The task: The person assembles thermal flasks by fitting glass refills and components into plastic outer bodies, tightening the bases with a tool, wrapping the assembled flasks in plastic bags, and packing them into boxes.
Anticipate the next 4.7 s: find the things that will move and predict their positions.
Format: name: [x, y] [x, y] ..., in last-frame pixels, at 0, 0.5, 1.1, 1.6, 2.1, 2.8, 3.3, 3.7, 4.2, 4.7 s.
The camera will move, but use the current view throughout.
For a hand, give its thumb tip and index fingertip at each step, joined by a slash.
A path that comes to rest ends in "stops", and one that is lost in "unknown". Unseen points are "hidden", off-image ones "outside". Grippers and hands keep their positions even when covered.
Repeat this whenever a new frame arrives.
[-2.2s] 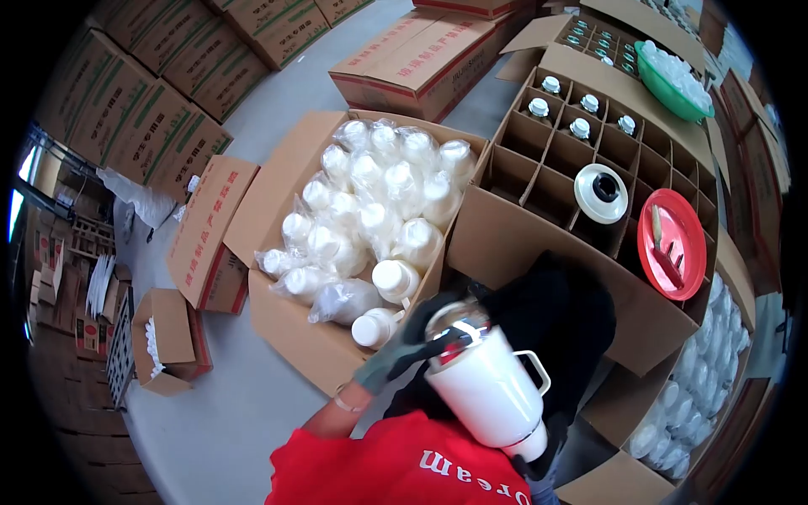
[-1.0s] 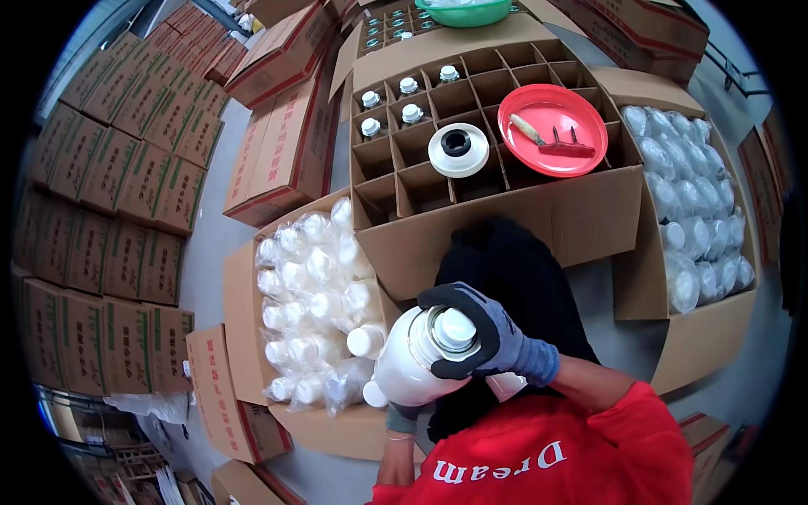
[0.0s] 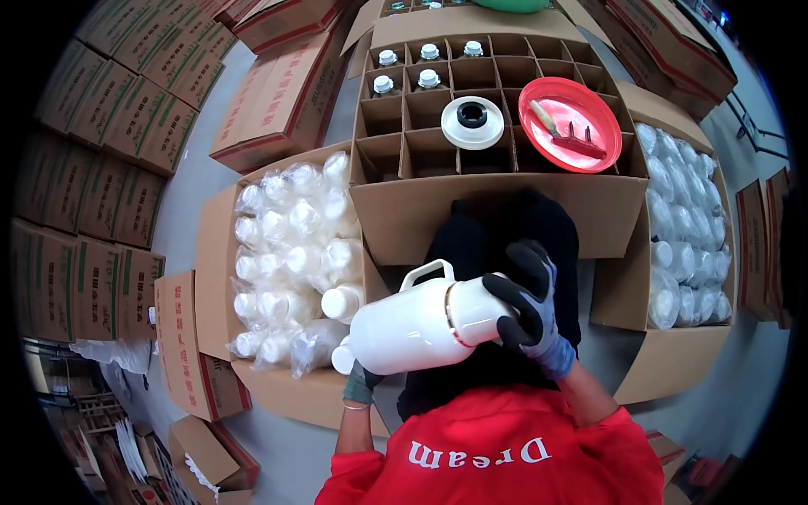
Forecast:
white flask body with handle: [407, 328] [409, 300] [479, 318] [491, 314] [491, 314] [498, 339] [514, 375] [542, 335] [547, 306] [447, 270]
white cup lid: [481, 309] [499, 308] [490, 376] [490, 381] [490, 381] [497, 385] [443, 388] [445, 320] [471, 336] [394, 310]
white round flask base with black plug: [472, 122] [472, 122] [470, 122] [457, 148] [486, 164] [494, 297] [568, 369] [596, 345] [600, 290] [488, 243]
left hand: [388, 357]/[382, 335] [369, 316]/[368, 295] [484, 282]/[474, 270] [471, 175]/[444, 131] [503, 200]/[499, 146] [490, 335]/[500, 277] [488, 347]/[485, 335] [528, 371]/[547, 354] [514, 279]/[523, 261] [403, 238]/[415, 236]
right hand: [492, 320]/[498, 270] [535, 318]/[529, 287] [481, 145]/[476, 113] [457, 153]/[457, 127] [501, 144]/[474, 157] [483, 271]/[466, 244] [573, 369]/[582, 348] [590, 313]/[568, 300] [617, 276]/[613, 240] [582, 148]/[588, 137]

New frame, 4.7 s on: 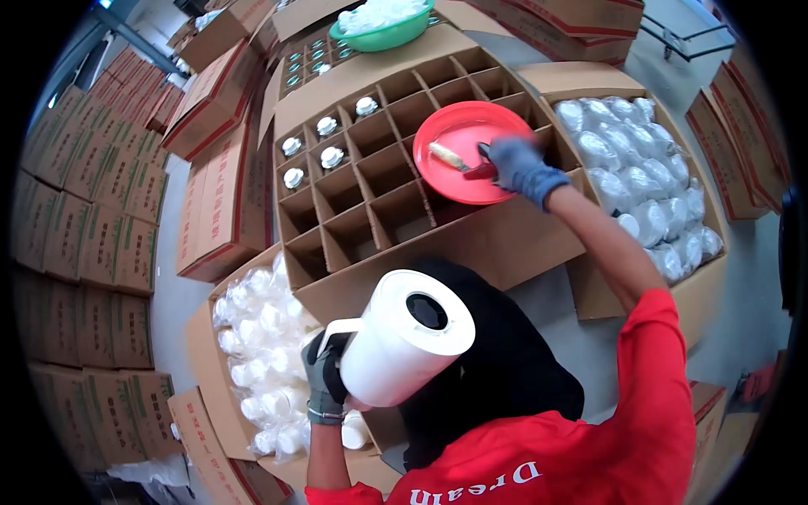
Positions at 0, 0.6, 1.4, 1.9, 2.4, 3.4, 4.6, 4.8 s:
white flask body with handle: [394, 350] [381, 364] [416, 367] [449, 409] [470, 412] [470, 412] [437, 398] [400, 337]
white cup lid: [355, 401] [339, 378] [308, 327] [423, 338] [443, 354] [443, 354] [354, 342] [322, 295]
white round flask base with black plug: [424, 312] [419, 338] [478, 384] [491, 447] [510, 444] hidden hidden [460, 346]
red two-pronged tool: [481, 169] [479, 363] [478, 150] [496, 164] stops
clear plastic bag: hidden hidden hidden [685, 250] [673, 232] [396, 270] [419, 395] [385, 337]
left hand: [338, 341]/[350, 334] [363, 317]/[375, 316] [389, 367]/[381, 353] [427, 388]/[372, 318] [382, 381]/[382, 340] [323, 326]/[342, 310] [437, 386]/[435, 380] [451, 363]/[449, 357]
right hand: [495, 172]/[498, 158] [458, 347]/[431, 351] [483, 168]/[489, 148] [662, 245]/[680, 237] [696, 189]/[684, 176] [444, 255]/[434, 220] [655, 227]/[648, 227] [620, 250]/[620, 248]

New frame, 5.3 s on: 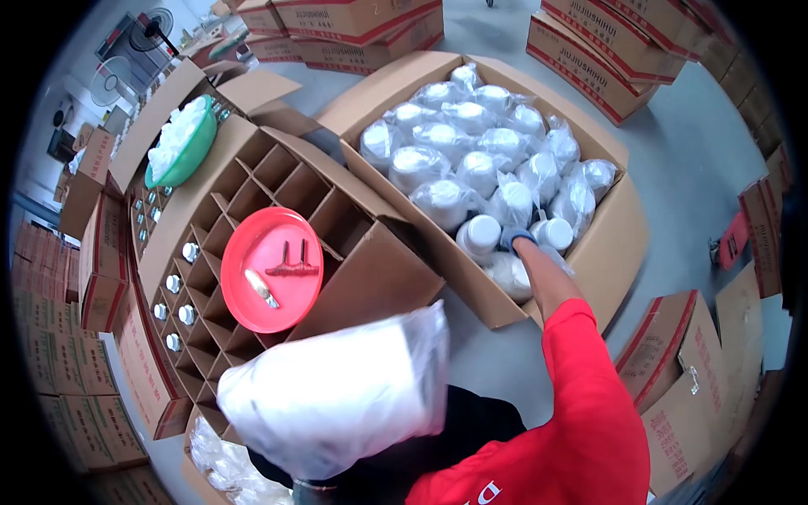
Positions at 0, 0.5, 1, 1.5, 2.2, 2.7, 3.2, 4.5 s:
white flask body with handle: [347, 391] [482, 192] [490, 209] [496, 222] stops
white cup lid: [242, 391] [475, 151] hidden hidden hidden hidden hidden hidden
clear plastic bag: [343, 394] [482, 192] [490, 209] [496, 222] stops
lavender-grey flask body with handle: [548, 240] [594, 186] [401, 270] [321, 497] [329, 488] [329, 488] [329, 488] [290, 470]
lavender-grey cup lid: [557, 234] [637, 168] [529, 271] outside outside outside outside hidden
lavender-grey round flask base with black plug: hidden hidden hidden [274, 480] [252, 489] [252, 489] [225, 449] [223, 332]
left hand: [345, 425]/[343, 423] [446, 196]/[450, 190] [338, 290]/[378, 274] [278, 463]/[294, 452] [257, 485]/[265, 467] outside/[246, 482] [230, 447]/[226, 421] [252, 439]/[233, 412]
right hand: [500, 234]/[502, 233] [637, 220]/[641, 192] [501, 349]/[511, 303] [335, 497]/[302, 479] [325, 455]/[304, 436] [333, 409]/[315, 386] [258, 471]/[205, 438] [179, 325]/[171, 311]

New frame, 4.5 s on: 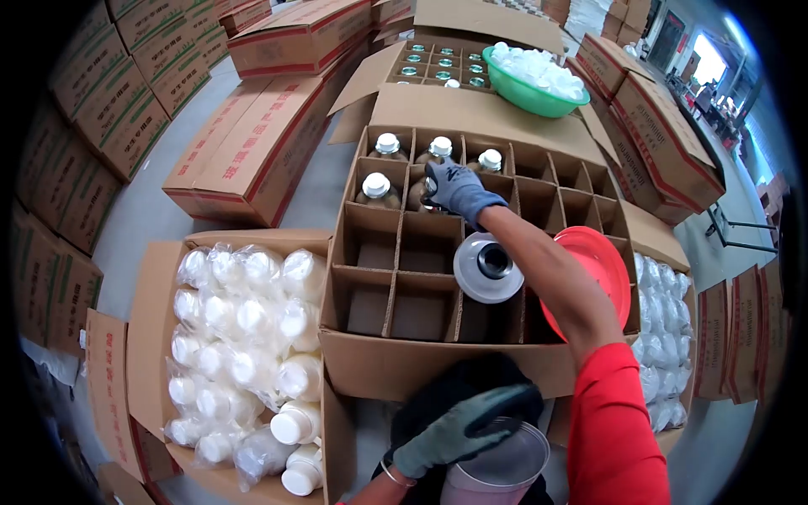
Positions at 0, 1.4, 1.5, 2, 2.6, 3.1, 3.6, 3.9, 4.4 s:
lavender-grey flask body with handle: [495, 473] outside outside [395, 471] [420, 480] [393, 479] [388, 465] [394, 460] [428, 492]
silvered glass refill with white stopper: [432, 189] hidden hidden hidden [482, 446] [453, 480] [449, 467] [460, 464] hidden
left hand: [511, 425]/[522, 384] [443, 470]/[437, 436] [427, 469]/[421, 437] [375, 483]/[372, 461] [379, 463]/[380, 442] [366, 462]/[368, 442] [388, 473]/[383, 450] [387, 466]/[384, 445] [357, 457]/[357, 440]
right hand: [426, 191]/[430, 170] outside outside outside/[542, 501] outside/[533, 476] outside/[493, 478] outside/[479, 504] outside outside/[540, 491]

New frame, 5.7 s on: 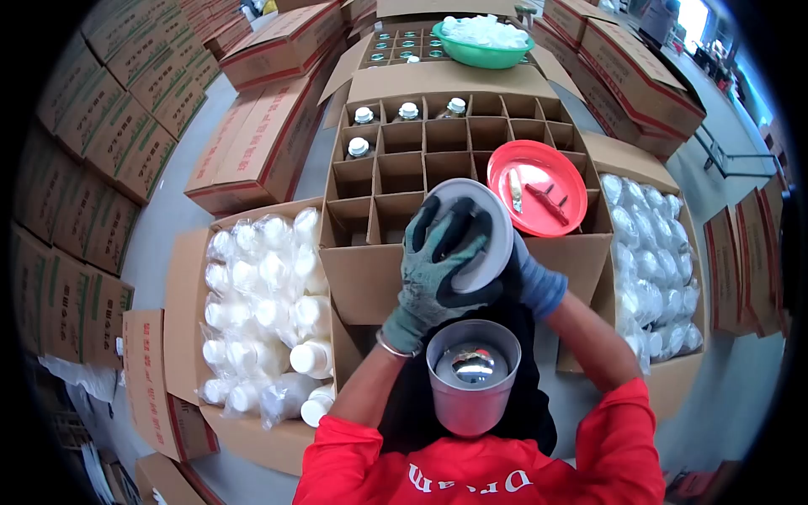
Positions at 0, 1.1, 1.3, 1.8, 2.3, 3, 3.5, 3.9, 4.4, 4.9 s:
lavender-grey flask body with handle: [472, 385] [488, 400] [485, 404] [494, 422] [493, 425] [516, 405] [492, 426] [501, 410] [479, 433] [517, 413]
lavender-grey round flask base with black plug: [467, 236] [476, 366] [476, 372] [537, 422] [533, 412] [552, 408] [530, 419] [546, 395] [518, 419] [562, 401]
left hand: [488, 278]/[478, 220] [464, 403]/[495, 355] [470, 415]/[491, 358] [479, 389]/[475, 372] [463, 407]/[472, 395] [472, 388]/[481, 371] [466, 402]/[476, 393] [463, 388]/[467, 375] [465, 401]/[474, 394] [479, 377]/[490, 361]
right hand: [482, 222]/[463, 207] [482, 329]/[472, 315] [473, 349]/[456, 333] [545, 423]/[559, 384] [536, 407]/[529, 373] [559, 415]/[550, 367] [541, 453]/[522, 387] [541, 415]/[532, 357] [517, 454]/[499, 407] [552, 427]/[557, 378]

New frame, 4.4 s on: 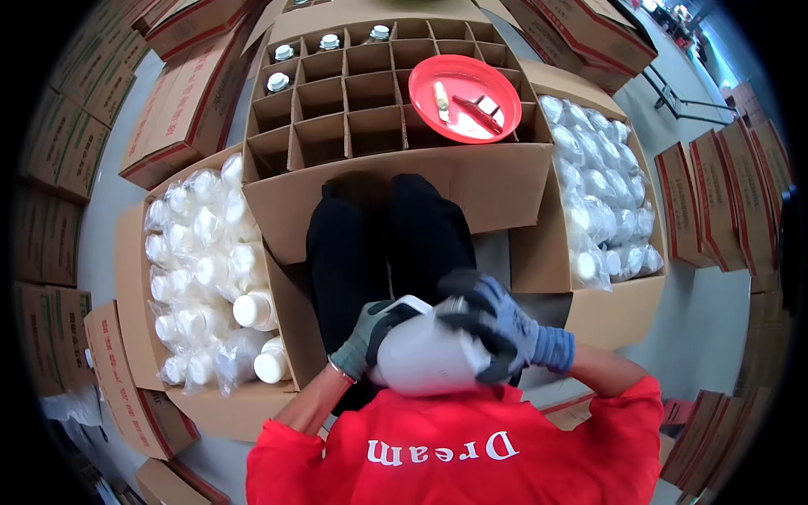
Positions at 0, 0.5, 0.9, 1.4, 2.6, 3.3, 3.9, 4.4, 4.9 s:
lavender-grey flask body with handle: [427, 353] [459, 319] [458, 306] [446, 333] [422, 341] [453, 350] [431, 366] [460, 344] [468, 303]
lavender-grey cup lid: [386, 360] [393, 362] [397, 363] [425, 395] hidden [381, 381] [378, 380] [398, 385] hidden
lavender-grey round flask base with black plug: [472, 337] [524, 313] [511, 261] [461, 273] [410, 298] [510, 330] [488, 359] [514, 319] [536, 297]
left hand: [411, 324]/[420, 315] [414, 286]/[425, 267] [419, 301]/[427, 278] [414, 311]/[409, 278] [387, 303]/[400, 273] [417, 325]/[412, 296] [420, 328]/[428, 327] [419, 327]/[425, 310] [423, 276]/[437, 257]
right hand: [476, 375]/[442, 318] [511, 338]/[506, 277] [539, 232]/[512, 209] [483, 265]/[473, 226] [437, 266]/[424, 248] [512, 316]/[506, 301] [483, 398]/[460, 333] [498, 315]/[486, 269] [524, 287]/[533, 232]

